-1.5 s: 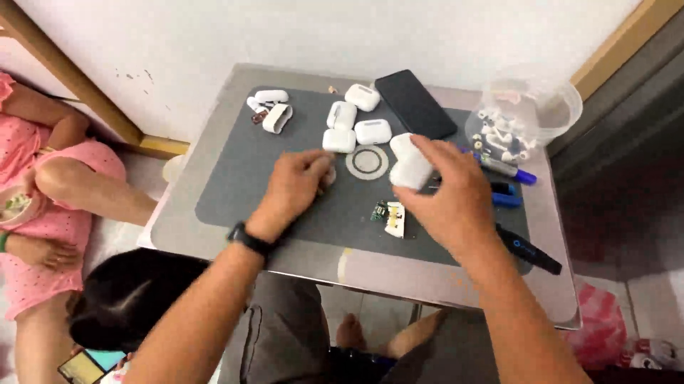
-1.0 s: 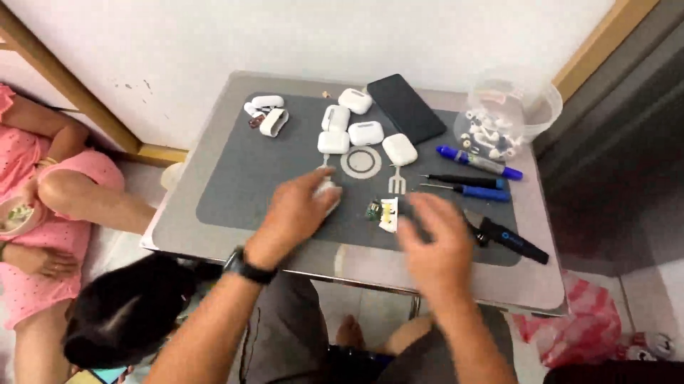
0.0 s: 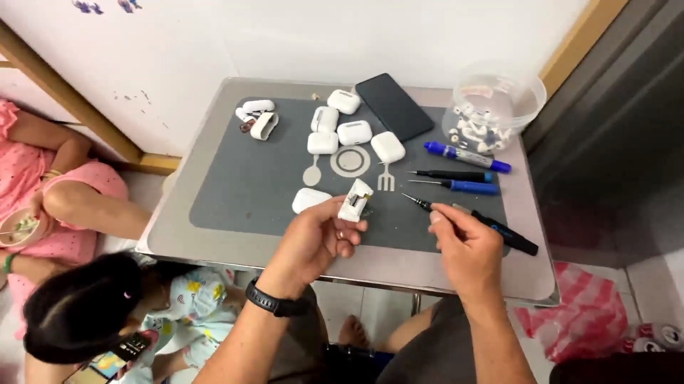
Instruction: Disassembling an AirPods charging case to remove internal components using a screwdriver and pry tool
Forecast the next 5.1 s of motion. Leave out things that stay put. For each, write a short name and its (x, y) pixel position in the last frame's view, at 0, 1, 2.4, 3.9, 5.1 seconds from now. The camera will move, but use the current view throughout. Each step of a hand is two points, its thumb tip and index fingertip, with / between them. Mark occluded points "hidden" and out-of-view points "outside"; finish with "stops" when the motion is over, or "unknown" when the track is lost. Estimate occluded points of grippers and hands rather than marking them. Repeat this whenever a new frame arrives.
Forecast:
white AirPods case body: (310, 201) (310, 201) (310, 201) (310, 201) (353, 231)
white inner frame with circuit board: (355, 202) (360, 207) (358, 213) (292, 206) (236, 134)
left hand: (341, 202)/(361, 196) (348, 204)/(368, 212) (347, 206)/(364, 196) (283, 207)/(284, 187) (347, 253)/(357, 211)
right hand: (435, 218)/(432, 207) (360, 225)/(365, 218) (359, 218)/(360, 213) (386, 226)/(383, 207) (364, 230)/(371, 208)

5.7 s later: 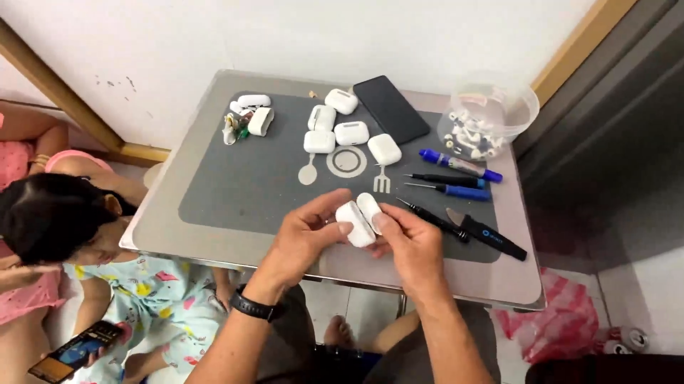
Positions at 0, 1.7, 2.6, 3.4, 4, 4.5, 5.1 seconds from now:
white AirPods case body: (356, 224) (351, 210) (335, 220) (365, 217) (331, 202) (320, 200) (320, 200)
black pry tool with metal blade: (488, 235) hidden (364, 253) (367, 232) (494, 222) (482, 214) (482, 214)
white case lid shell: (370, 210) (368, 204) (353, 212) (362, 213) (368, 213) (376, 216) (386, 219)
left hand: (348, 230)/(343, 194) (337, 189)/(348, 176) (328, 204)/(340, 196) (359, 201)/(354, 192) (335, 205)/(336, 181) (374, 226)/(371, 192) (379, 209)/(392, 193)
right hand: (379, 220)/(378, 207) (504, 268)/(512, 245) (366, 270)/(367, 250) (367, 238)/(374, 253) (488, 234)/(495, 208) (438, 237)/(442, 215) (409, 238)/(415, 217)

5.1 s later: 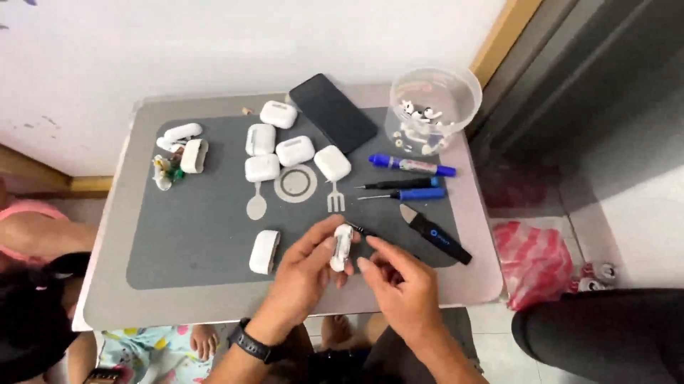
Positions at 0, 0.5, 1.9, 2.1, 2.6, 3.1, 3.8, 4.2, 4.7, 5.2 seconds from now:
black precision screwdriver: (361, 230) (370, 239) (365, 284) (364, 285) (358, 285) (345, 273) (353, 280) (367, 272) (385, 262) (374, 247)
white case lid shell: (341, 247) (319, 249) (311, 264) (312, 265) (313, 261) (316, 269) (319, 268) (323, 269) (339, 256) (332, 245)
left hand: (330, 242)/(343, 218) (312, 242)/(323, 219) (307, 242)/(325, 244) (308, 240)/(326, 243) (308, 236)/(323, 237) (314, 243)/(327, 244) (313, 241)/(331, 245) (320, 243)/(336, 247) (328, 253)/(345, 231) (328, 258)/(327, 223)
right hand: (364, 267)/(368, 243) (372, 256)/(375, 239) (367, 288)/(363, 272) (367, 285)/(362, 270) (363, 283)/(357, 269) (360, 280)/(351, 266) (371, 286)/(362, 274) (368, 276)/(364, 265) (380, 267)/(377, 254) (371, 249)/(371, 231)

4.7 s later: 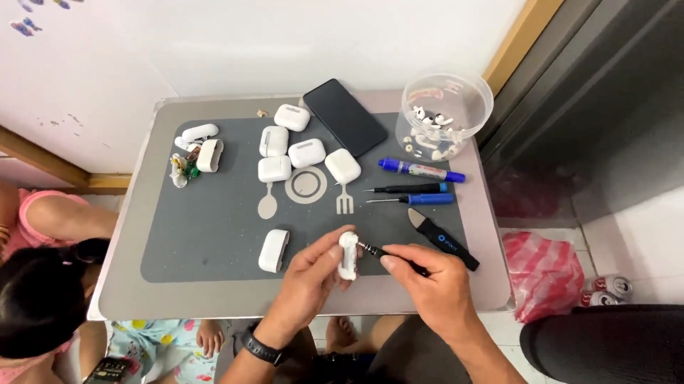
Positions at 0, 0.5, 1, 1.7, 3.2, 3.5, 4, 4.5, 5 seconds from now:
black precision screwdriver: (393, 259) (382, 244) (392, 244) stops
white case lid shell: (347, 255) (341, 244) (349, 245) (344, 243) (327, 235) (328, 234) (328, 236) (316, 244) (303, 253)
white earbud tray insert: hidden hidden hidden hidden (365, 246) (358, 248) (343, 243) (194, 199) (184, 214)
left hand: (337, 252)/(353, 231) (337, 257)/(336, 223) (347, 264)/(346, 236) (346, 260)/(339, 227) (314, 229)/(324, 207) (317, 234)/(329, 207) (335, 252)/(330, 212) (190, 213)/(184, 187) (307, 258)/(312, 236)
right hand: (387, 266)/(385, 254) (379, 249)/(379, 231) (354, 256)/(352, 241) (351, 259)/(352, 232) (370, 253)/(380, 229) (364, 266)/(371, 260) (353, 269)/(343, 259) (365, 262)/(361, 247) (452, 245)/(461, 222)

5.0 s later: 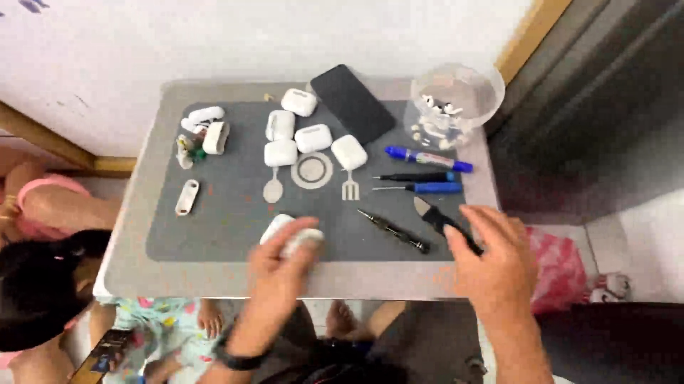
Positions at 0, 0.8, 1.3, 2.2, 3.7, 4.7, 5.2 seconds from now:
black pry tool with metal blade: (447, 226) (372, 265) (368, 258) (359, 261) (434, 229) (407, 237) (416, 250)
white case lid shell: (303, 240) (333, 231) (338, 234) (345, 229) (303, 254) (178, 216) (294, 243)
white inner lid liner: hidden hidden hidden hidden (298, 235) (190, 181) (188, 186)
left hand: (307, 244)/(312, 223) (327, 217)/(346, 202) (333, 223)/(347, 201) (338, 222)/(355, 209) (293, 221)/(321, 218) (189, 207)/(193, 191) (301, 233)/(312, 227)
right hand: (453, 232)/(463, 209) (374, 268)/(373, 260) (366, 266)/(368, 248) (364, 261)/(355, 263) (438, 229)/(439, 211) (416, 232)/(422, 213) (310, 261)/(301, 262)

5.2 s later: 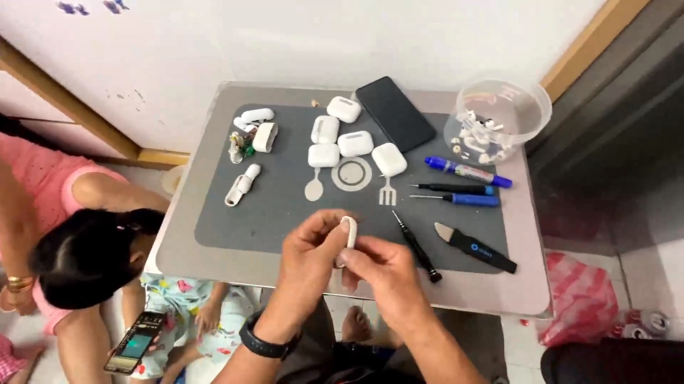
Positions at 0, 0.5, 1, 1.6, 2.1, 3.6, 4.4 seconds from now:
white AirPods case body: (312, 229) (312, 229) (312, 229) (313, 222) (336, 223) (321, 236) (320, 236)
black precision screwdriver: (417, 247) (417, 247) (417, 247) (417, 247) (409, 239) (394, 246) (394, 246)
blue-handled screwdriver: (467, 199) (467, 199) (467, 199) (467, 199) (467, 199) (467, 199) (445, 201)
white case lid shell: (347, 235) (363, 237) (235, 182) (223, 177) stops
left hand: (343, 230)/(353, 226) (313, 219)/(332, 215) (244, 188)/(234, 167) (320, 225)/(305, 193) (321, 208)/(345, 193) (307, 210)/(329, 199) (309, 213)/(332, 205)
right hand: (348, 258)/(339, 259) (367, 253)/(350, 248) (420, 267)/(418, 252) (438, 269)/(469, 230) (413, 253)/(417, 231) (454, 210)/(451, 193) (450, 198)/(450, 190)

